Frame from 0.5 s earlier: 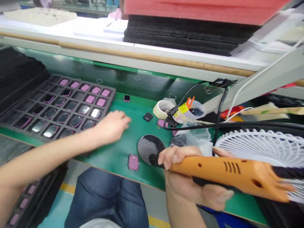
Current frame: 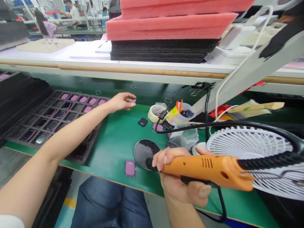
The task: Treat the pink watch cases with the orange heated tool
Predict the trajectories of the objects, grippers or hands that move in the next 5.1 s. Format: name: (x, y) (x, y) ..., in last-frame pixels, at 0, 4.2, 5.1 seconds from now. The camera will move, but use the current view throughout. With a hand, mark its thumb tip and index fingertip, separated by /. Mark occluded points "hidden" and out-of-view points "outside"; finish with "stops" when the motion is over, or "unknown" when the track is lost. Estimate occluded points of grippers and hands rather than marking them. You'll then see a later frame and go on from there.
orange electric tool: (202, 169) (186, 161) (186, 157)
right hand: (213, 192)/(199, 150) (182, 164)/(190, 145) (190, 169)/(188, 144)

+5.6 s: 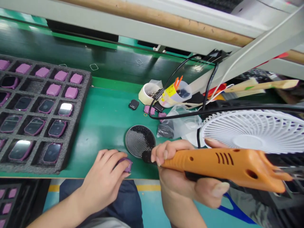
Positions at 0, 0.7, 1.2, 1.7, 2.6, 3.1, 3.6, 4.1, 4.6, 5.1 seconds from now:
orange electric tool: (214, 165) (220, 182) (216, 182) (219, 182) (202, 181) (203, 180) (203, 179) (208, 154) (203, 153) (203, 170)
pink watch case: (125, 165) (120, 165) (120, 164) (121, 166) (120, 167) (117, 165) (118, 166) (121, 162) stops
left hand: (126, 169)/(131, 164) (130, 161)/(131, 162) (128, 160)/(130, 163) (130, 165)/(129, 158) (130, 168)/(125, 156) (129, 167)/(126, 157) (128, 166)/(129, 161) (128, 170)/(134, 164) (129, 170)/(132, 164) (132, 172)/(134, 167)
right hand: (234, 192)/(213, 142) (269, 223)/(215, 148) (258, 219)/(218, 153) (259, 217)/(219, 150) (214, 208)/(196, 151) unknown

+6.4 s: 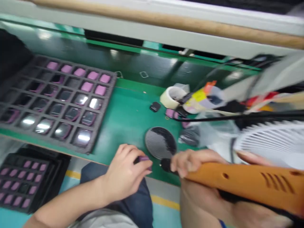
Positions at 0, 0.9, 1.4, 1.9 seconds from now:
orange electric tool: hidden hidden (262, 165) (240, 155)
pink watch case: (142, 160) hidden hidden (86, 83)
pink watch case: (87, 86) (87, 86) (89, 82) (142, 163)
left hand: (149, 169)/(154, 164) (76, 88)/(80, 87) (99, 78)/(86, 73) (142, 163)/(145, 161)

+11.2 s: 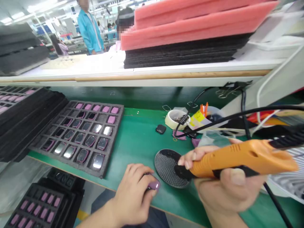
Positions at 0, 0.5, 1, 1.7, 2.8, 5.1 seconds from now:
orange electric tool: (233, 161) (238, 149) (231, 165) (209, 167) (180, 167) hidden
pink watch case: (152, 186) (143, 179) (145, 184) (147, 183) (148, 184) (149, 184)
left hand: (153, 188)/(158, 182) (134, 183)/(140, 178) (144, 187)/(146, 182) (148, 192)/(148, 179) (148, 190)/(151, 183) (152, 190)/(153, 187)
right hand: (226, 161)/(238, 140) (225, 147)/(230, 129) (228, 167)/(221, 142) (210, 177)/(206, 148) (182, 188)/(168, 148) unknown

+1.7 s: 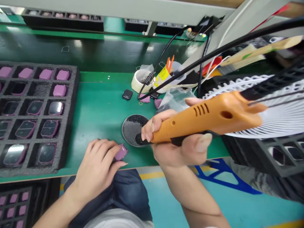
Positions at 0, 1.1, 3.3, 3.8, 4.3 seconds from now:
orange electric tool: (197, 120) (175, 134) hidden (177, 134) (173, 132)
left hand: (123, 159)/(122, 148) (123, 158)/(124, 150) (126, 157)/(127, 153) (129, 158)/(129, 153) (131, 157)/(130, 154)
right hand: (209, 134)/(187, 99) (182, 168)/(150, 109) unknown

